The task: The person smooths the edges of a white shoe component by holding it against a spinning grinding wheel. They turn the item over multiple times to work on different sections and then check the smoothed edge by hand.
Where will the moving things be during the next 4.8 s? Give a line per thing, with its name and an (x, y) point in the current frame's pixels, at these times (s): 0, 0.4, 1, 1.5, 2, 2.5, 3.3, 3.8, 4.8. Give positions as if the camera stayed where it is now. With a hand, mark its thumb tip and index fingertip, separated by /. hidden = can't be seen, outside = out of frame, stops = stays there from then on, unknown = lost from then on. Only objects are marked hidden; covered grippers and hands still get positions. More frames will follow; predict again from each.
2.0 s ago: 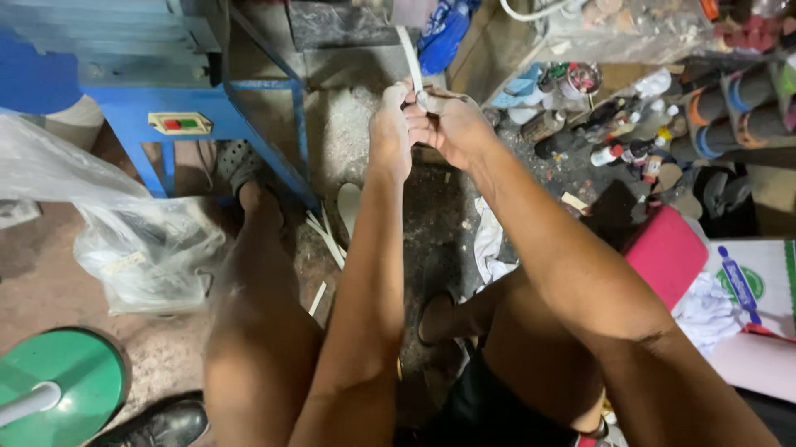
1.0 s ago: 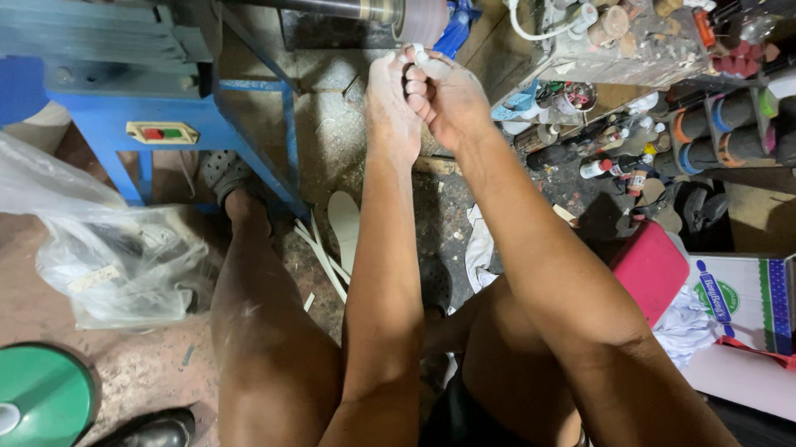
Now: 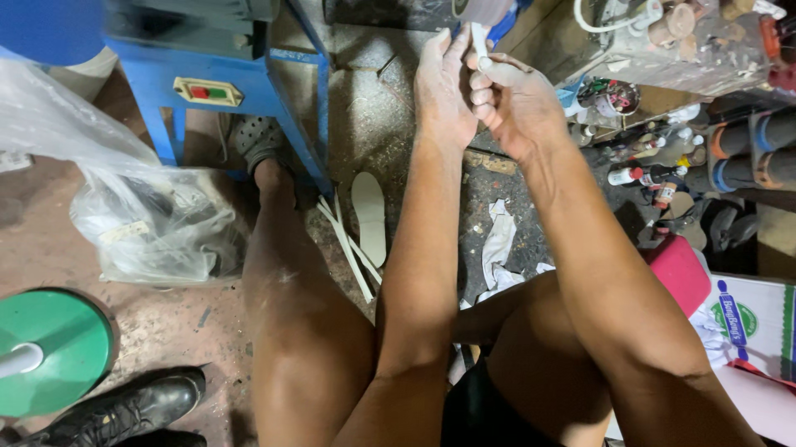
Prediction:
long white rubber strip: (479, 40) (480, 49) (483, 57) (470, 65) (465, 46) (487, 118) (479, 97) (479, 97) (496, 116)
left hand: (442, 29)/(478, 28) (442, 31)/(479, 24) (438, 35)/(482, 21) (463, 52)/(462, 46) (471, 62)/(468, 60) (463, 103)/(464, 98) (444, 61)/(471, 68) (440, 39)/(464, 47) (454, 29)/(475, 59)
right hand: (482, 62)/(474, 63) (487, 74)/(478, 74) (490, 94)/(482, 94) (490, 118)/(485, 122) (482, 91)/(478, 96) (521, 112)/(517, 113) (476, 81)/(463, 88) (473, 43)/(463, 51) (484, 75)/(473, 84)

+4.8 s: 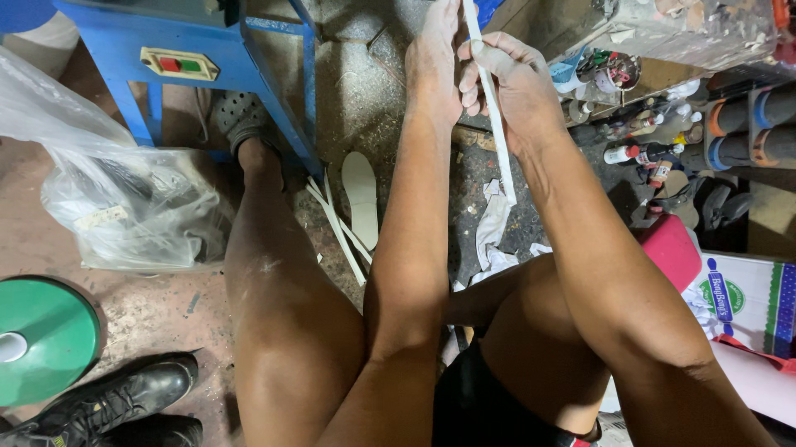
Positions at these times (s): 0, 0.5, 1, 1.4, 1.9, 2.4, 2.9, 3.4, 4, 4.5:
long white rubber strip: (489, 92) (489, 108) (495, 114) (484, 111) (474, 74) (423, 36) (422, 30) (439, 34) (450, 7) (460, 6)
left hand: outside/(467, 26) outside/(472, 2) outside (438, 25)/(453, 33) (431, 21)/(400, 5) (408, 34)/(429, 29) (405, 25)/(422, 22) (414, 23)/(426, 37) (428, 31)/(458, 35) (430, 7)/(454, 11)
right hand: (476, 45)/(465, 56) (476, 66)/(464, 77) (484, 85)/(475, 96) (477, 89)/(466, 98) (487, 93)/(478, 101) (469, 94)/(473, 74) (470, 90)/(480, 76) (476, 99)/(471, 112) (470, 43)/(456, 48) (460, 13)/(446, 15)

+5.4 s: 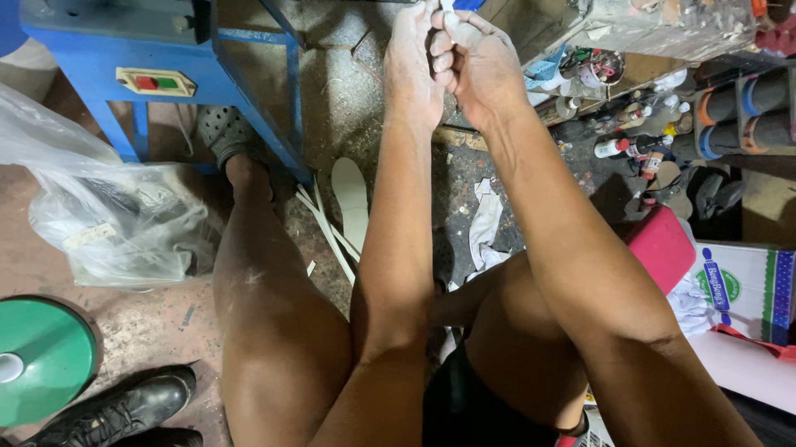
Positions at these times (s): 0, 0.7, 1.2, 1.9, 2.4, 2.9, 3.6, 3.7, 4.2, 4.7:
long white rubber strip: (448, 7) (454, 17) (457, 27) (460, 41) (454, 58) (441, 34) (450, 40) (449, 40) (454, 47) (455, 57)
left hand: (416, 6)/(434, 21) (423, 2)/(447, 29) outside/(451, 14) outside (441, 16)/(448, 20) (408, 12)/(434, 9) (424, 8)/(438, 26) (422, 6)/(437, 24) (419, 9)/(443, 6) (412, 9)/(434, 7)
right hand: (447, 16)/(439, 24) (459, 36)/(448, 43) (463, 50)/(451, 59) (472, 72)/(459, 79) (468, 85)/(459, 95) (453, 57)/(444, 71) (457, 50)/(444, 62) (458, 51)/(445, 63) (461, 71)/(452, 82) (467, 93)/(462, 102)

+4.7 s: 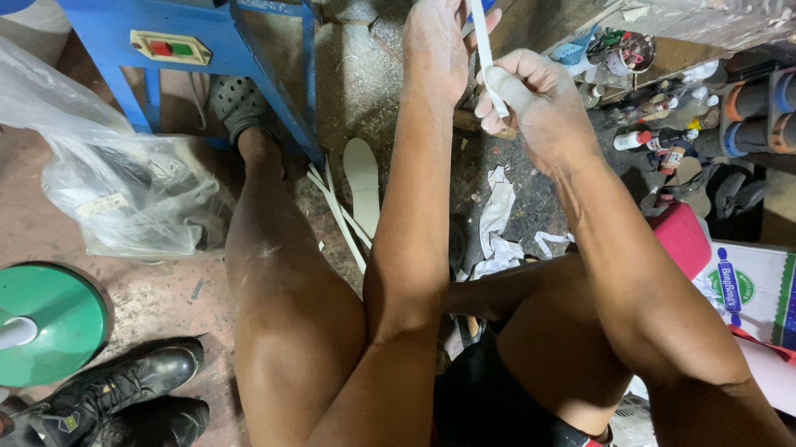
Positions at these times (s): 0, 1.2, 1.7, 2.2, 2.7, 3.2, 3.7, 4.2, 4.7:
long white rubber strip: (481, 35) (474, 70) (463, 93) (462, 40) (481, 66) (485, 73) (484, 70) (453, 35) (442, 24)
left hand: outside outside outside (469, 5)/outside outside outside/(460, 23) outside/(461, 5) outside outside/(439, 14)
right hand: (493, 72)/(487, 81) (485, 142)/(484, 150) (483, 179)/(482, 184) (455, 67)/(458, 64) (466, 7)/(457, 26) (466, 4)/(459, 22) (468, 35)/(462, 49) (492, 76)/(482, 92) (489, 69)/(476, 81)

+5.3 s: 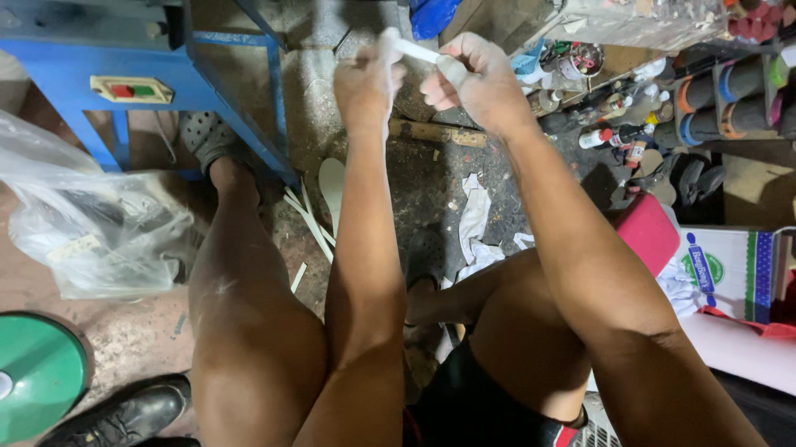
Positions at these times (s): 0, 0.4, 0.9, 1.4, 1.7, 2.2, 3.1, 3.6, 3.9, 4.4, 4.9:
long white rubber strip: (418, 52) (443, 82) (437, 79) (422, 71) (424, 76) (425, 82) (436, 91) (436, 88) (432, 90) (434, 91) (449, 22)
left hand: (393, 38)/(393, 56) (433, 81)/(436, 70) (404, 30)/(420, 46) (388, 4)/(412, 13) (395, 1)/(407, 19) (397, 9)/(403, 35) (391, 9)/(414, 44) (387, 7)/(414, 47) (407, 6)/(412, 37) (408, 9)/(418, 28) (438, 33)/(444, 30)
right hand: (441, 62)/(436, 69) (454, 51)/(455, 60) (430, 59)/(421, 68) (415, 11)/(405, 24) (416, 9)/(408, 20) (414, 18)/(411, 31) (418, 47)/(411, 54) (422, 57)/(416, 67) (420, 50)/(411, 59) (423, 64)/(411, 62) (462, 26)/(457, 24)

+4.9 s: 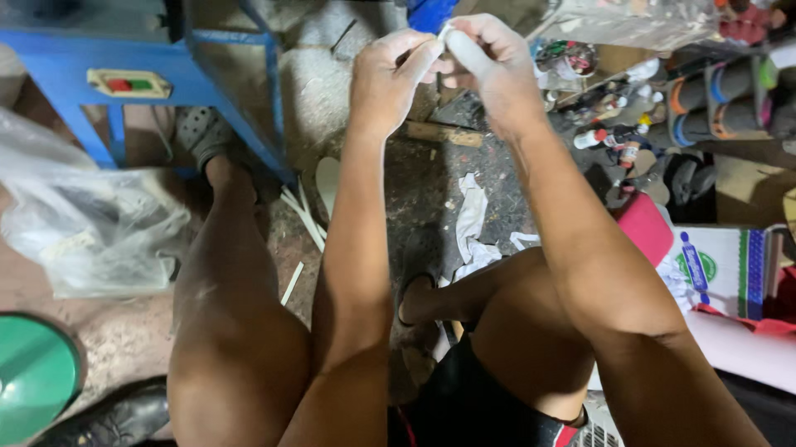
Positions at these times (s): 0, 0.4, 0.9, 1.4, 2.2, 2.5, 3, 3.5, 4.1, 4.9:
long white rubber strip: (443, 35) (472, 33) (618, 37) (657, 54) (590, 19) outside outside (534, 114) (443, 87) (386, 52)
left hand: (432, 46)/(438, 42) (462, 45)/(457, 32) (581, 19)/(582, 9) (596, 55)/(604, 33) (448, 65)/(451, 62) (421, 12)/outside outside (525, 83)/(542, 89) (422, 41)/(418, 44) (371, 36)/(379, 46)
right hand: (455, 39)/(451, 37) (498, 26)/(499, 25) (660, 60)/(669, 56) (701, 57)/(702, 43) outside outside (776, 25)/(780, 14) (642, 36)/(632, 29) (461, 103)/(440, 118) (445, 104)/(435, 122)

